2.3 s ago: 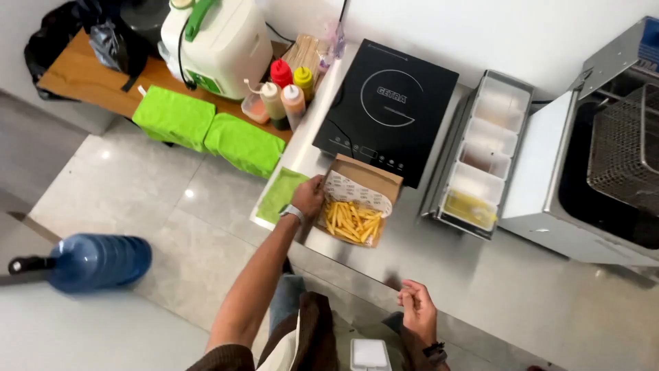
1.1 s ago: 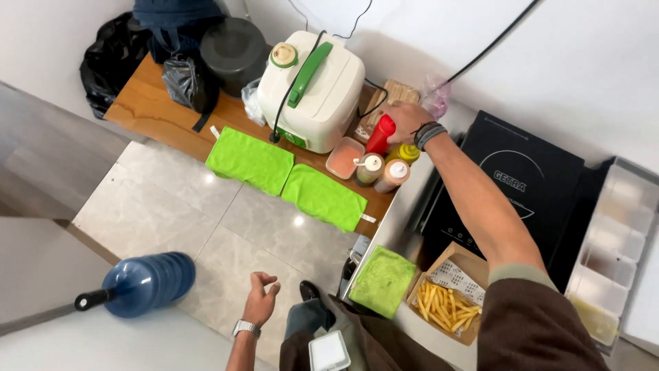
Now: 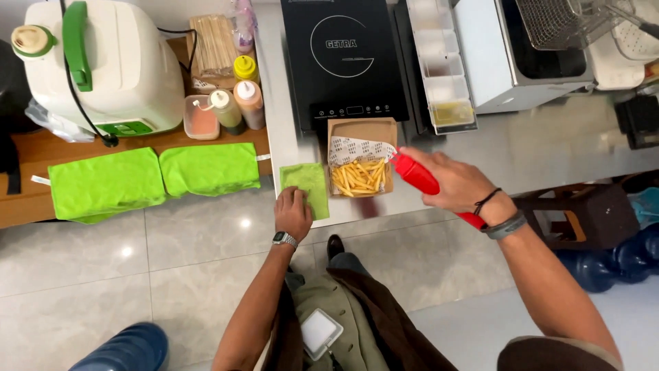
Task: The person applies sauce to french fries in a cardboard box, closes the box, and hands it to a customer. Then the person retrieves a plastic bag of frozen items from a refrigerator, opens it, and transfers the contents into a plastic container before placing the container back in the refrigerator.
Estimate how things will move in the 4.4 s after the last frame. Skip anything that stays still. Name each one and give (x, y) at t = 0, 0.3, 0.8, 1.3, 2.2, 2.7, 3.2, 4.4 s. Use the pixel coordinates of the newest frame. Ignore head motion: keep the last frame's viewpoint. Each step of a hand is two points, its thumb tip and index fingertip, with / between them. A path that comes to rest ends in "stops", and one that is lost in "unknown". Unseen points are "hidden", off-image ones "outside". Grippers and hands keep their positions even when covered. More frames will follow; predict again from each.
red squeeze bottle: (438, 189) (478, 157) (409, 147) (400, 139) (383, 127) (380, 127) (379, 129) (380, 122)
right hand: (423, 201)/(404, 148) (451, 180)/(402, 160) (369, 165)/(360, 173) (367, 163)/(350, 168) (365, 166)/(352, 179) (359, 166)/(350, 182) (359, 169)/(350, 183) (357, 163)/(350, 174)

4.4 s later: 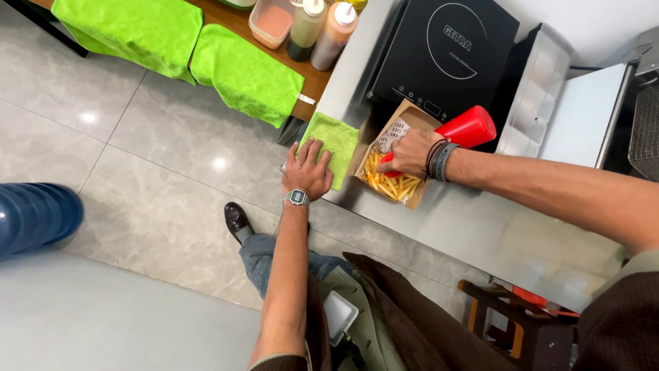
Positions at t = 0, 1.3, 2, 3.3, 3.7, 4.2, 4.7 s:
red squeeze bottle: (447, 136) (465, 140) (471, 160) (464, 160) (485, 151) (480, 172) (480, 165)
right hand: (398, 163)/(381, 169) (414, 164)/(393, 164) (419, 180)/(402, 184) (409, 183)/(392, 187) (429, 167)/(413, 170) (427, 193)/(413, 197) (426, 184)/(412, 189)

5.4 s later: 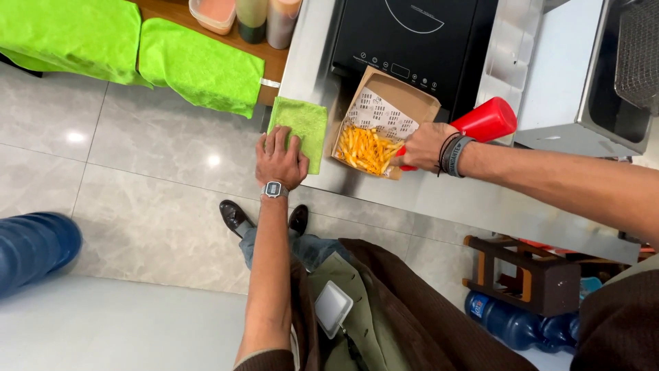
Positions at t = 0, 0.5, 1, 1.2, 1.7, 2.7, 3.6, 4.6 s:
red squeeze bottle: (465, 130) (474, 114) (472, 127) (476, 118) (469, 130) (457, 123) (449, 112) (424, 108)
right hand: (412, 159)/(405, 163) (418, 138)/(409, 143) (418, 152)/(405, 158) (420, 139)/(410, 147) (417, 154)/(405, 160) (405, 152)/(388, 159) (391, 143)/(383, 149) (374, 148)/(362, 150)

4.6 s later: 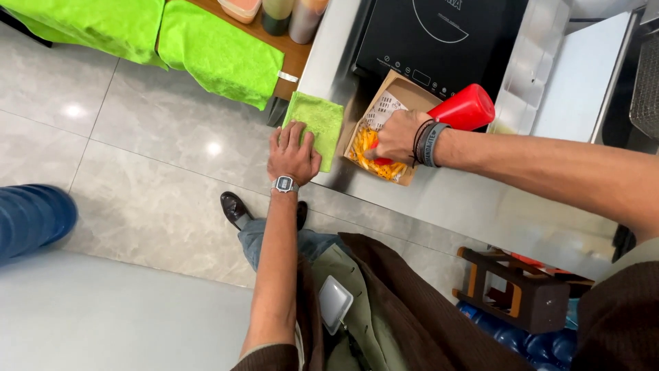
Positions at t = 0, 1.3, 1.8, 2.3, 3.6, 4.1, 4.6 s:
red squeeze bottle: (443, 118) (463, 97) (467, 121) (481, 120) (421, 202) (409, 207) (398, 212)
left hand: (311, 148)/(310, 138) (312, 148)/(311, 138) (311, 148)/(310, 138) (312, 149)/(310, 138) (418, 201)/(405, 188) (431, 211)/(394, 187) (414, 230)/(381, 207)
right hand: (389, 153)/(376, 154) (404, 128)/(390, 131) (406, 151)/(396, 156) (420, 146)/(400, 145) (431, 169)/(405, 162) (422, 175)/(397, 166) (394, 188)/(388, 180)

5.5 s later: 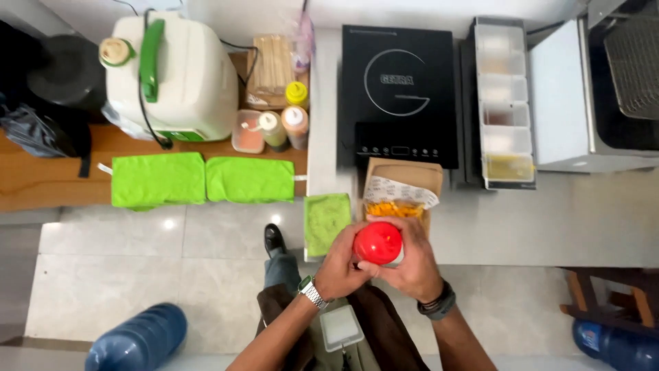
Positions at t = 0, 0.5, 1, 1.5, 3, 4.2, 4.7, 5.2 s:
cardboard box of french fries: (399, 198) (399, 198) (399, 198) (399, 198) (400, 220) (399, 222) (393, 218) (400, 219)
red squeeze bottle: (378, 244) (239, 55) (262, 93) (269, 100) stops
left hand: (380, 263)/(372, 224) (220, 191)/(217, 175) (199, 192)/(200, 184) (276, 198)/(281, 189) (371, 236)/(378, 206) (383, 227)/(371, 231) (380, 224)/(360, 224) (384, 227)/(375, 222)
right hand: (357, 268)/(378, 218) (228, 74)/(247, 31) (266, 107)/(263, 82) (275, 149)/(274, 123) (434, 236)/(435, 210) (435, 228)/(433, 230) (425, 223)/(422, 221) (421, 227)/(425, 224)

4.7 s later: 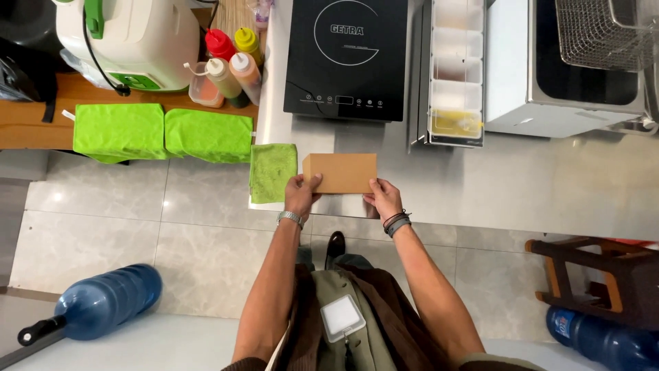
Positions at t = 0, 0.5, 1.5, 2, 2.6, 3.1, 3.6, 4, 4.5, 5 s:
cardboard box of french fries: (341, 173) (345, 173) outside outside outside outside outside outside outside outside
left hand: (320, 173)/(306, 176) (324, 176)/(320, 175) outside outside outside outside outside outside outside outside
right hand: (371, 178)/(372, 179) (364, 181)/(372, 181) outside outside outside outside outside outside outside outside

